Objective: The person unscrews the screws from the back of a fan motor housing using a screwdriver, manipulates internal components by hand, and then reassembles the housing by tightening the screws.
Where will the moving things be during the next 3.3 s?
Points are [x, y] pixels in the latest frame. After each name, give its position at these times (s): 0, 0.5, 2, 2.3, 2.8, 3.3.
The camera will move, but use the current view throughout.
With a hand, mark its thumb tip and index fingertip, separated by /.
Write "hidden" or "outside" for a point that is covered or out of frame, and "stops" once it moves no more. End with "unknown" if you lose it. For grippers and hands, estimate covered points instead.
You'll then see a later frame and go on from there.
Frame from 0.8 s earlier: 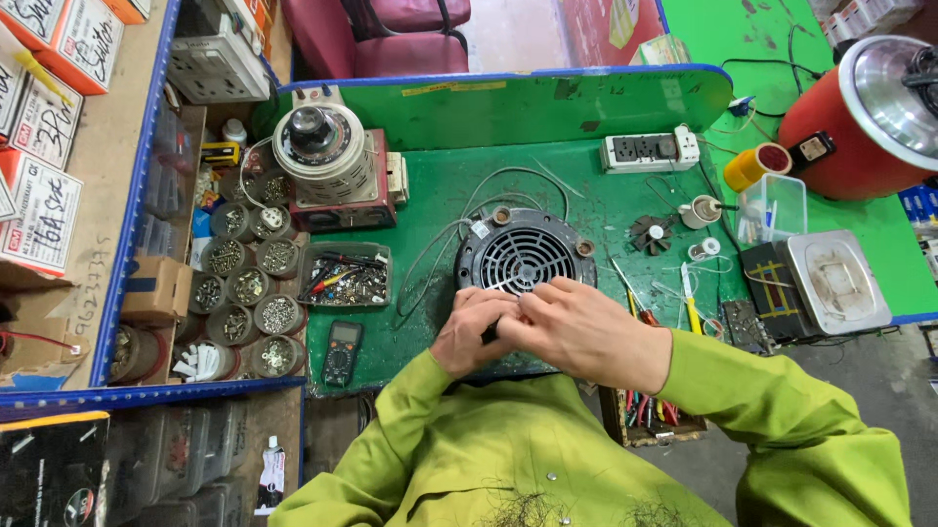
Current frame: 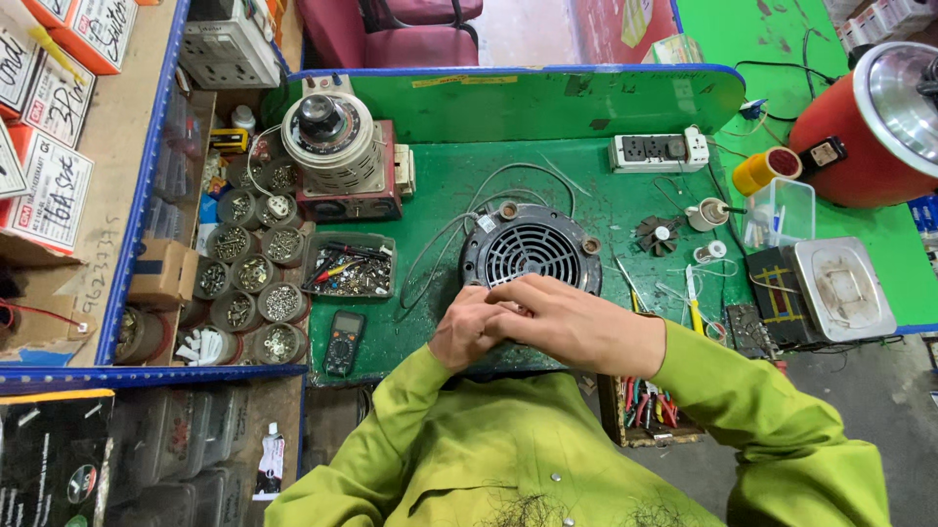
red-handled screwdriver: hidden [532, 334] [617, 292] [615, 293] hidden hidden
left hand: [512, 321]/[522, 317] [525, 330]/[513, 324] [495, 305]/[482, 269] [482, 305]/[474, 274] [492, 300]/[486, 272] [503, 286]/[499, 257]
right hand: [519, 326]/[493, 330] [525, 344]/[514, 316] [636, 302]/[616, 300] [608, 304]/[612, 278] [581, 322]/[587, 290] [570, 344]/[599, 280]

